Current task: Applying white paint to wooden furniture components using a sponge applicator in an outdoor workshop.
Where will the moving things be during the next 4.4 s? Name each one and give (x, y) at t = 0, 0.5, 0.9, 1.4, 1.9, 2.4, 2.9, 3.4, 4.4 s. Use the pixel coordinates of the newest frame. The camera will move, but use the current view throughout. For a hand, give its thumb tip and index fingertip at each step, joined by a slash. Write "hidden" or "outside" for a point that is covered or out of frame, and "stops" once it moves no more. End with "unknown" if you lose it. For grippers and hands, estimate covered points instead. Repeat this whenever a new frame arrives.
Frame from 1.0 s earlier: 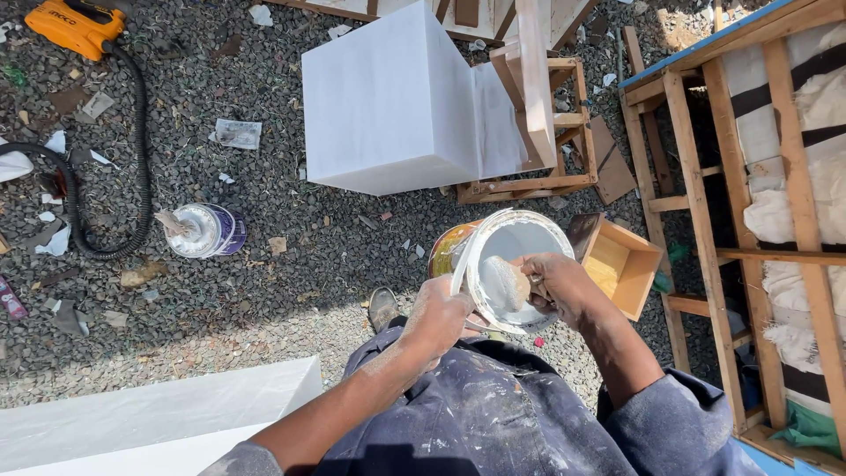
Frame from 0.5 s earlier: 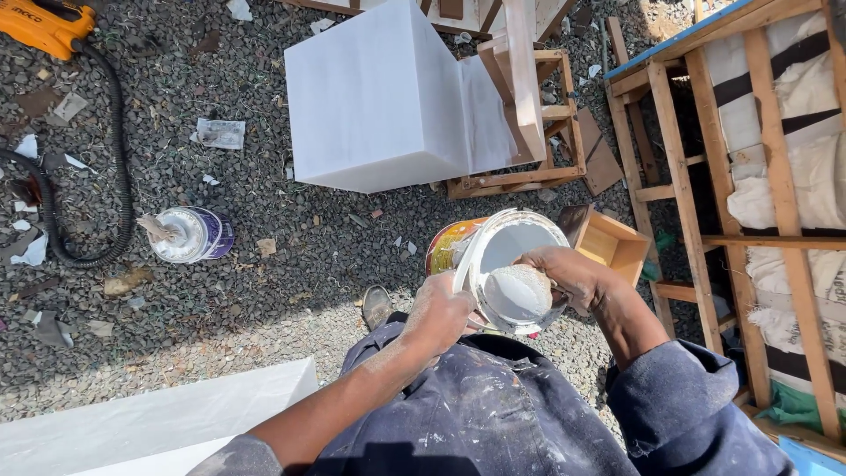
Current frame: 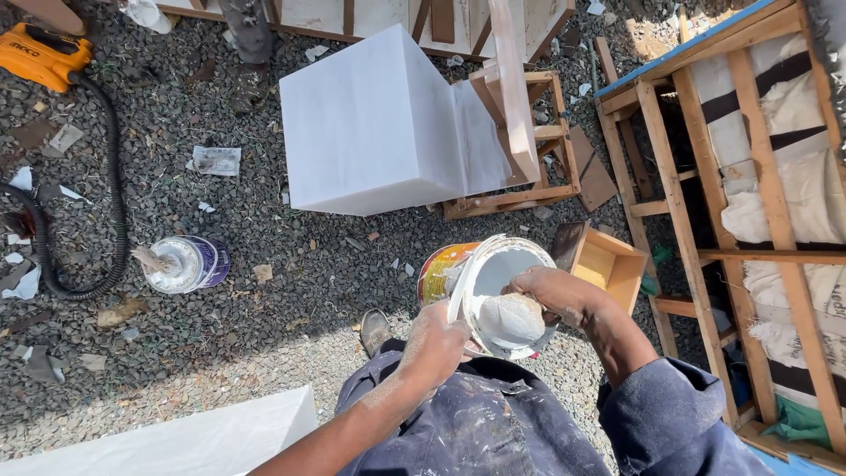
white paint bucket: (506, 296) (506, 275) (474, 248) (446, 243) (444, 226) stops
paint-soaked sponge applicator: (510, 320) (505, 279) (472, 261) (461, 240) (477, 203) (467, 169) (465, 129) (459, 130) (500, 161)
left hand: (467, 332)/(467, 320) (476, 309)/(461, 290) (456, 272)/(450, 269) (433, 264)/(435, 261) (458, 231)/(449, 219) (463, 213)/(462, 205) (467, 218)/(467, 212) (466, 214)/(469, 210) (469, 208)/(471, 207)
right hand: (512, 297)/(507, 302) (512, 272)/(517, 285) (477, 247)/(471, 257) (471, 227)/(461, 237) (488, 197)/(477, 199) (474, 173)/(469, 168) (466, 133)/(463, 129) (456, 133)/(460, 137) (498, 161)/(502, 155)

